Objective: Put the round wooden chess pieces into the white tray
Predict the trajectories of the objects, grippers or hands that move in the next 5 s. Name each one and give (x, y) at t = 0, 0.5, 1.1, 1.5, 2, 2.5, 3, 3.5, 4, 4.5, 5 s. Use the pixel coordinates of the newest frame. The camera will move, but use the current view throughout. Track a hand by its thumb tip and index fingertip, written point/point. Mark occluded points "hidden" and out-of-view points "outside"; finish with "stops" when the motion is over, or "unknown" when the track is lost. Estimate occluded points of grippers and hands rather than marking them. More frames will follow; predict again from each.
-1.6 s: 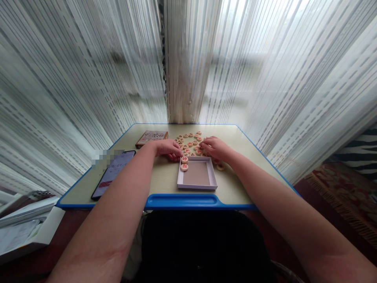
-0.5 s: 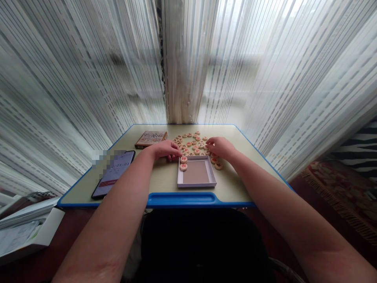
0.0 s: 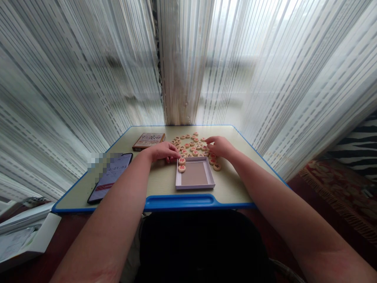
round wooden chess piece with red character: hidden hidden (218, 153) (219, 153) (216, 152) (211, 154) (212, 153) (213, 156) (211, 155) (201, 146) (193, 153)
right hand: (208, 145)/(205, 142) (214, 151)/(208, 149) (215, 147)/(215, 146) (220, 155)/(219, 156) (217, 152)/(216, 153) (213, 156)/(212, 156) (211, 154)/(219, 155) (214, 155)/(218, 156) (211, 157)/(216, 158) (201, 148)/(198, 146) (194, 159)/(190, 152)

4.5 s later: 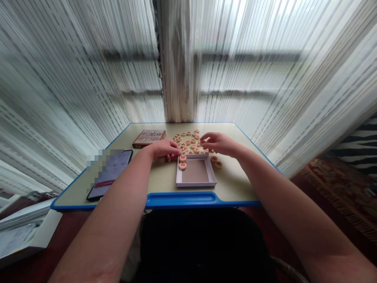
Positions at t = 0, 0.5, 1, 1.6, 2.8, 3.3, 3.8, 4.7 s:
round wooden chess piece with red character: (203, 143) (194, 150) (183, 164) stops
right hand: (202, 146)/(200, 143) (195, 156)/(191, 150) (188, 168)/(183, 162) (183, 166)/(181, 162) (188, 151)/(185, 149) (192, 147)/(191, 152) (200, 144)/(198, 148) (200, 147)/(200, 147)

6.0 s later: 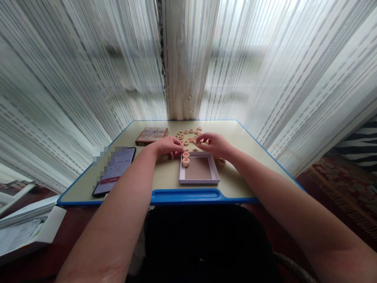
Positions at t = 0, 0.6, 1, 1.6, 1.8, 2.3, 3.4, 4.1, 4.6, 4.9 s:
round wooden chess piece with red character: hidden hidden hidden hidden hidden hidden (216, 156) (215, 155) (214, 153) (213, 147)
right hand: (197, 145)/(195, 142) (198, 145)/(195, 145) (187, 163)/(183, 161) (203, 142)/(203, 140) (205, 144)/(204, 142) (204, 145)/(205, 144) (217, 158)/(229, 157) (214, 155)/(219, 153) (214, 155)/(214, 152) (213, 149)/(213, 146)

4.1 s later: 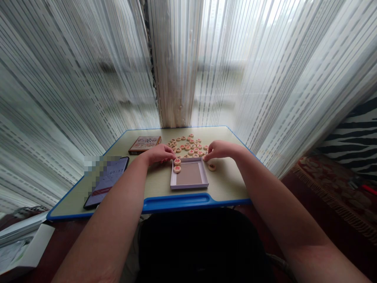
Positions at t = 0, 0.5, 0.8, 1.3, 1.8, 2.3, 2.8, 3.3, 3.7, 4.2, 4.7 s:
round wooden chess piece with red character: (206, 160) (205, 158) (204, 153) (193, 149) (178, 163) (177, 167) stops
right hand: (205, 160)/(210, 158) (205, 160)/(205, 157) (203, 155)/(203, 152) (194, 153)/(188, 146) (181, 167)/(178, 162) (178, 170)/(174, 165) (178, 170)/(178, 166) (183, 167)/(181, 165) (187, 154)/(184, 155) (195, 142)/(193, 141) (191, 139)/(191, 139)

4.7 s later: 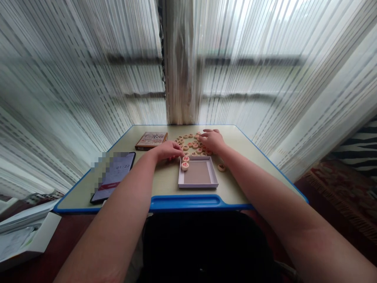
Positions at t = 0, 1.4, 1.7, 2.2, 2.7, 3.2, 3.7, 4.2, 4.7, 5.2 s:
round wooden chess piece with red character: hidden (195, 157) (192, 162) (194, 166) (194, 167) (192, 165) (192, 166) (194, 165) (193, 170) (193, 173)
right hand: (199, 137)/(199, 138) (196, 162)/(198, 158) (195, 166)/(196, 163) (197, 169)/(195, 165) (195, 170)/(196, 166) (191, 168)/(188, 160) (192, 170)/(188, 164) (196, 170)/(193, 164) (199, 173)/(191, 168) (198, 175)/(193, 169)

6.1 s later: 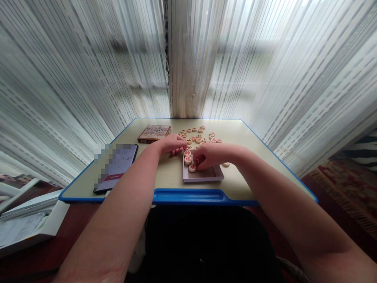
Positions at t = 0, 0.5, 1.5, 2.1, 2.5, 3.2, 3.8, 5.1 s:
right hand: (199, 170)/(199, 166) (194, 170)/(199, 166) (191, 173)/(199, 169) (192, 173)/(200, 170) (190, 173)/(200, 169) (191, 163)/(186, 160) stops

